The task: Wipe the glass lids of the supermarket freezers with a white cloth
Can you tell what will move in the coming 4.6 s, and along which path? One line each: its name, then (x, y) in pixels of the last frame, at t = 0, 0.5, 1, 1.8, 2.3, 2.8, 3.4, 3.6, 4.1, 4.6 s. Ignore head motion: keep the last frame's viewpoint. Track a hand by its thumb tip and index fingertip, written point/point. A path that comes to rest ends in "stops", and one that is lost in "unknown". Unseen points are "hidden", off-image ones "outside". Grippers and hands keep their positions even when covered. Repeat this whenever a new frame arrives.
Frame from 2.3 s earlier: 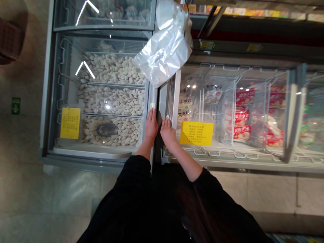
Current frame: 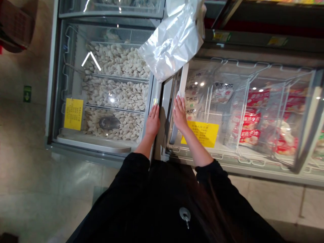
white cloth: (180, 97) (176, 121) (181, 138) (195, 127) (201, 116) (195, 117) (185, 145) (180, 146) (173, 153) (168, 154)
left hand: (156, 117)/(160, 105) (156, 117)/(159, 106) (168, 141)/(178, 131) (167, 144)/(176, 136) (166, 144)/(176, 136) (166, 144)/(176, 136) (166, 144)/(176, 136) (167, 144)/(176, 135) (154, 154)/(165, 144) (152, 159)/(157, 149)
right hand: (175, 110)/(174, 97) (168, 133)/(167, 122) (176, 149)/(174, 139) (186, 137)/(188, 126) (194, 123)/(195, 115) (191, 127)/(188, 119) (185, 157)/(176, 150) (178, 157)/(170, 151) (171, 164)/(163, 161) (168, 163)/(161, 160)

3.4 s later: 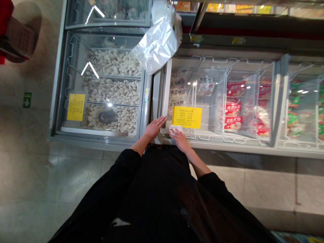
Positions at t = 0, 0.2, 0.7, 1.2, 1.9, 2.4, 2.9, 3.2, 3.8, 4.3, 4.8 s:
white cloth: (176, 129) (171, 129) (166, 137) (161, 138) (152, 139) (145, 131) (146, 128) (147, 122) (142, 146) (139, 148) (139, 148)
left hand: (158, 127)/(167, 119) (159, 127)/(166, 119) (149, 136)/(158, 126) (147, 140)/(151, 131) (136, 141)/(140, 132) (132, 140)/(135, 131) (131, 142)/(136, 131) (130, 141)/(136, 133) (129, 141)/(135, 132) stops
right hand: (176, 139)/(169, 134) (170, 139)/(163, 135) (165, 146)/(158, 145) (162, 146)/(156, 144) (157, 146)/(149, 138) (143, 140)/(138, 134) (140, 138)/(137, 131) (141, 130)/(138, 123) (133, 151)/(135, 142) (130, 153)/(130, 145) (130, 153)/(129, 145)

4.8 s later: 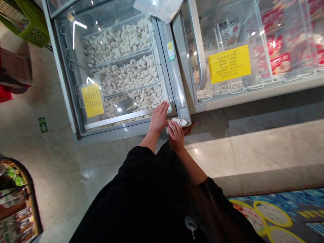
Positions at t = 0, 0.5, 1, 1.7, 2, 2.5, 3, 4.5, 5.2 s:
white cloth: (178, 123) (178, 124) (178, 123) (177, 124) (189, 119) (184, 118) (185, 113) (175, 116) (166, 123)
left hand: (163, 115)/(171, 102) (163, 115)/(171, 104) (157, 121)/(168, 114) (148, 128)/(155, 121) (148, 128)/(156, 122) (148, 128)/(156, 122) (148, 129)/(156, 119) (144, 112)/(148, 107) (144, 112)/(148, 107)
right hand: (169, 132)/(164, 125) (170, 132)/(165, 126) (171, 132)/(167, 121) (168, 129)/(171, 118) (180, 124)/(182, 116) (171, 121)/(170, 117) (178, 117)/(178, 108) (173, 113)/(173, 113) (166, 126)/(163, 123)

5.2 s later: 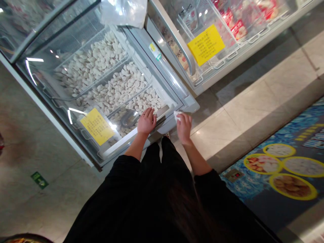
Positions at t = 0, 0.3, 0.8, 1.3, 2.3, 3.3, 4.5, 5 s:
white cloth: (179, 116) (177, 118) (174, 119) (177, 116) (143, 144) (152, 140) (141, 146) (137, 148)
left hand: (155, 115)/(156, 109) (155, 115)/(155, 109) (155, 115)/(156, 110) (156, 115)/(157, 111) (127, 131)/(128, 122) (130, 141)/(137, 132) (116, 152)/(122, 144) (115, 152)/(122, 144)
right hand: (180, 119)/(176, 117) (177, 120)/(173, 118) (175, 122)/(172, 120) (176, 121)/(171, 116) (142, 152)/(137, 146) (148, 145)/(149, 136) (135, 154)/(140, 145) (137, 154)/(135, 146)

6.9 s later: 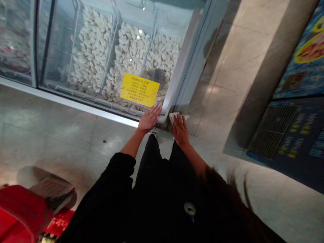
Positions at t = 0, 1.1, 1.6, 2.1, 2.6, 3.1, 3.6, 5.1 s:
white cloth: (177, 118) (173, 127) (168, 98) (178, 87) (186, 63) (194, 35) (195, 39) outside
left hand: (158, 118)/(163, 107) (157, 118)/(163, 109) (154, 110)/(159, 100) (169, 94)/(173, 82) (182, 69)/(184, 57) (185, 50)/(195, 27) (183, 51)/(195, 29) (179, 11)/outside
right hand: (176, 127)/(174, 116) (169, 133)/(168, 123) (171, 95)/(173, 85) (175, 90)/(182, 77) (192, 68)/(192, 56) (190, 69)/(194, 50) (191, 69)/(200, 46) (201, 14)/(209, 3)

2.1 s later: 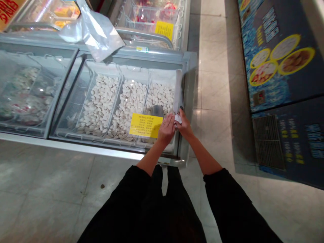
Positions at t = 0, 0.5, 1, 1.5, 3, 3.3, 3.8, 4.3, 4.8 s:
white cloth: (178, 118) (180, 101) (181, 85) (182, 86) (174, 66) (163, 65) (165, 63) (177, 68) (173, 73)
left hand: (173, 125)/(174, 116) (178, 105)/(177, 98) (177, 94)/(180, 81) (176, 94)/(181, 82) (166, 72)/(172, 66) (157, 71)/(162, 64) (160, 70)/(164, 63) (168, 72)/(178, 69) (169, 80)/(174, 75)
right hand: (176, 121)/(179, 111) (185, 104)/(183, 96) (184, 105)/(183, 93) (185, 105)/(188, 91) (182, 74)/(185, 68) (182, 75)/(183, 68) (181, 75)/(179, 68) (182, 74)/(181, 69) (184, 74)/(183, 70)

